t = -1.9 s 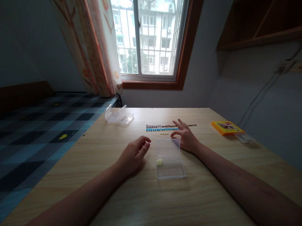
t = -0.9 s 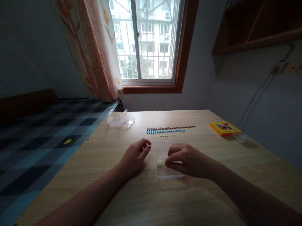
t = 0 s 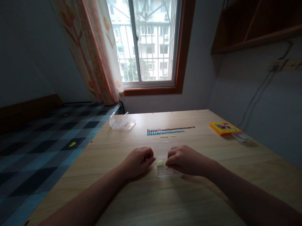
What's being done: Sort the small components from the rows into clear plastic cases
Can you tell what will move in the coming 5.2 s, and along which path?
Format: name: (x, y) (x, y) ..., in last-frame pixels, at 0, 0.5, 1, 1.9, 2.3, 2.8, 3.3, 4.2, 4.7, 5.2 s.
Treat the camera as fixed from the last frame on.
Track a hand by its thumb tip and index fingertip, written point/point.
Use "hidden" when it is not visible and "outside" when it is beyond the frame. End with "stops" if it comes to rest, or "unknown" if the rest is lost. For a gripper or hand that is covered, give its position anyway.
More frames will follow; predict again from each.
left hand: (153, 159)/(151, 162) (155, 168)/(150, 166) (158, 175)/(146, 171) (158, 177)/(161, 158) (159, 177)/(162, 157) (159, 179)/(162, 157) (160, 180)/(162, 159) (161, 180)/(162, 159) (159, 182)/(162, 161) (159, 189)/(162, 164)
right hand: (169, 165)/(170, 170) (173, 165)/(168, 171) (177, 164)/(168, 171) (176, 167)/(168, 172) (175, 167)/(167, 172) (173, 169)/(168, 174) (173, 169)/(168, 174) (172, 169)/(168, 173) (181, 144)/(175, 149) (171, 137)/(168, 135)

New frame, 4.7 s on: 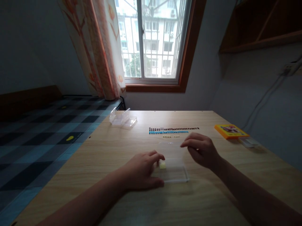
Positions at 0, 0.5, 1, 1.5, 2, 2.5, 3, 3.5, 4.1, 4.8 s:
small pale yellow component: (164, 137) (164, 137) (163, 137) (164, 136) (164, 139) (184, 123) (171, 171) (172, 170) (172, 170) (170, 171)
left hand: (162, 186)/(165, 162) (161, 193)/(165, 166) stops
right hand: (188, 146)/(181, 150) (175, 137)/(171, 135) (165, 137)/(163, 137) (166, 136)/(165, 136) (165, 139)/(165, 139) (184, 126)/(183, 125) (176, 172)/(175, 177) (176, 172)/(174, 174) (177, 170)/(178, 176) (174, 170)/(177, 175)

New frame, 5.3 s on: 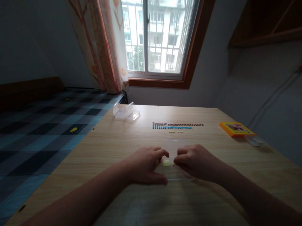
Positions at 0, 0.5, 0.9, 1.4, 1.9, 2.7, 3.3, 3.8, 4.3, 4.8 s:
small pale yellow component: (169, 132) (169, 132) (169, 132) (169, 132) (169, 132) (169, 132) (170, 135) (171, 137) (194, 134) (173, 166)
right hand: (178, 163)/(180, 169) (176, 164)/(176, 169) (177, 164)/(179, 170) (177, 163)/(177, 167) (187, 130)/(181, 127) (171, 135)/(168, 132) (172, 138)/(171, 138) (173, 138)/(173, 138) (194, 137)/(192, 137) (176, 167)/(180, 173)

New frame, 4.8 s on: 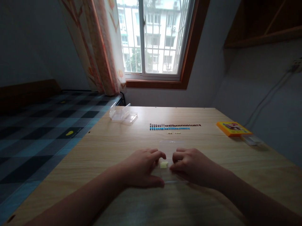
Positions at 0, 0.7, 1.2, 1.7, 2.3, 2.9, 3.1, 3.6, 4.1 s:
right hand: (173, 169)/(177, 175) (177, 170)/(178, 176) (175, 168)/(176, 174) (174, 167)/(173, 172) (175, 167)/(176, 172) (174, 166)/(176, 171) (175, 163)/(173, 166) (181, 134)/(178, 132) (171, 133)/(170, 133)

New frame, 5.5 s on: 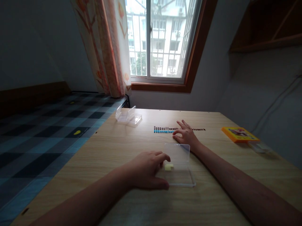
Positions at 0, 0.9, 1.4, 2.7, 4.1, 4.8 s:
small pale yellow component: (173, 136) (189, 147) (173, 173) (175, 175) (173, 167) (172, 166)
small pale yellow component: (174, 137) (189, 147) (175, 174) (180, 173) (175, 174) (175, 174)
right hand: (174, 136)/(174, 135) (192, 146)/(191, 145) (175, 178)/(176, 181) (183, 171)/(188, 178) (178, 169)/(177, 174) (178, 172)/(176, 177)

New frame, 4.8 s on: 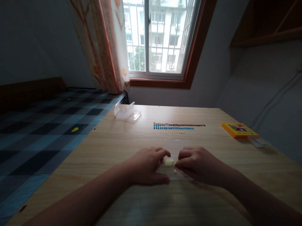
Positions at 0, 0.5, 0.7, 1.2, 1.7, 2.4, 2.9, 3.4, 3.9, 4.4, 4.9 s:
small pale yellow component: (175, 170) (178, 170) (177, 168) (177, 167) (174, 164) (175, 163) stops
right hand: (179, 167)/(176, 172) (180, 171)/(183, 176) (181, 169)/(182, 175) (182, 167)/(181, 173) (179, 164)/(178, 170) (179, 164)/(177, 169) (178, 164)/(178, 169) (180, 164)/(181, 171) (180, 165)/(181, 170) (196, 131)/(192, 129) (183, 137)/(179, 132)

